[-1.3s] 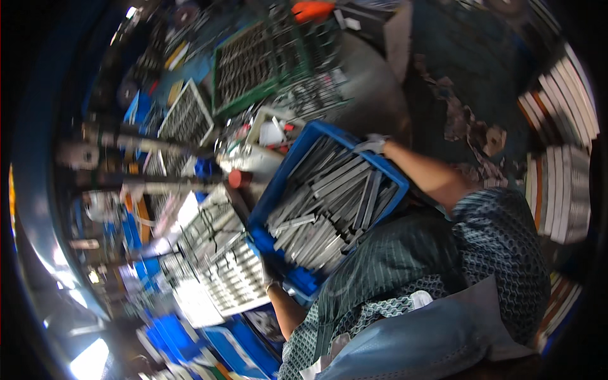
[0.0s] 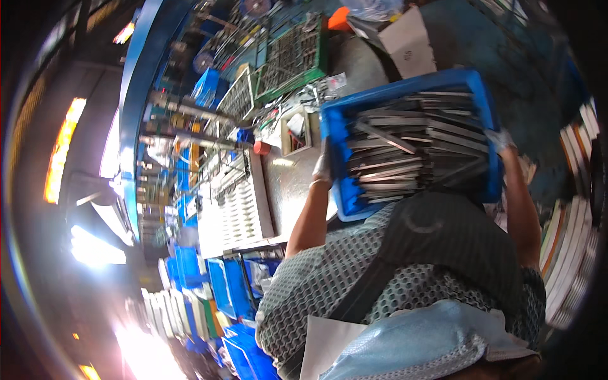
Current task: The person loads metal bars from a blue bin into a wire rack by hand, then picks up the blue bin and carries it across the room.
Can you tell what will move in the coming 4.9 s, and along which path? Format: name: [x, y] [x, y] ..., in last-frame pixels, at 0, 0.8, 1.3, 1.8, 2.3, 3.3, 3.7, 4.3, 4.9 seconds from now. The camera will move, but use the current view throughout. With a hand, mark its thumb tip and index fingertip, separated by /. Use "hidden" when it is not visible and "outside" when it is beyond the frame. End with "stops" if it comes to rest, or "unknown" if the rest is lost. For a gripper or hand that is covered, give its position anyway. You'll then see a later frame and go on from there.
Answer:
blue plastic bin of metal bars: [410, 147] [449, 100] [484, 74] [500, 66] [481, 45] outside outside outside outside
left hand: [324, 140]/[338, 147] [383, 79]/[394, 90] [420, 59]/[434, 72] [440, 43]/[447, 56] [424, 32]/[433, 41] outside [377, 1]/[387, 6] [350, 1]/[358, 4] [357, 9]/[361, 16]
right hand: [484, 132]/[489, 127] [514, 94]/[518, 95] [528, 69]/[527, 72] [544, 69]/[545, 72] [523, 42]/[523, 45] outside outside outside outside

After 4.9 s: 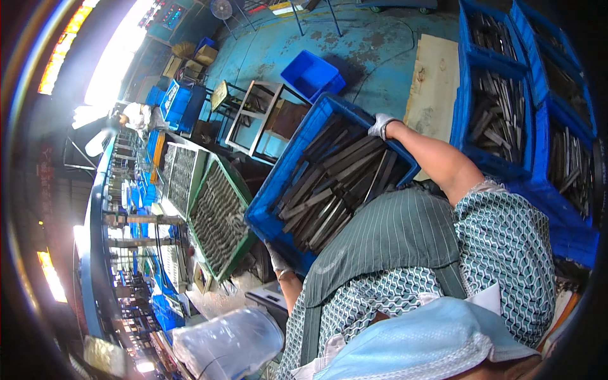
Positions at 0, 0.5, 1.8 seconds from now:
blue plastic bin of metal bars: [331, 183] [328, 183] [372, 56]
left hand: [265, 243]/[277, 234] [264, 245]/[279, 236] [280, 53]/[288, 61]
right hand: [367, 134]/[371, 124] [355, 131]/[359, 121] [447, 68]/[459, 68]

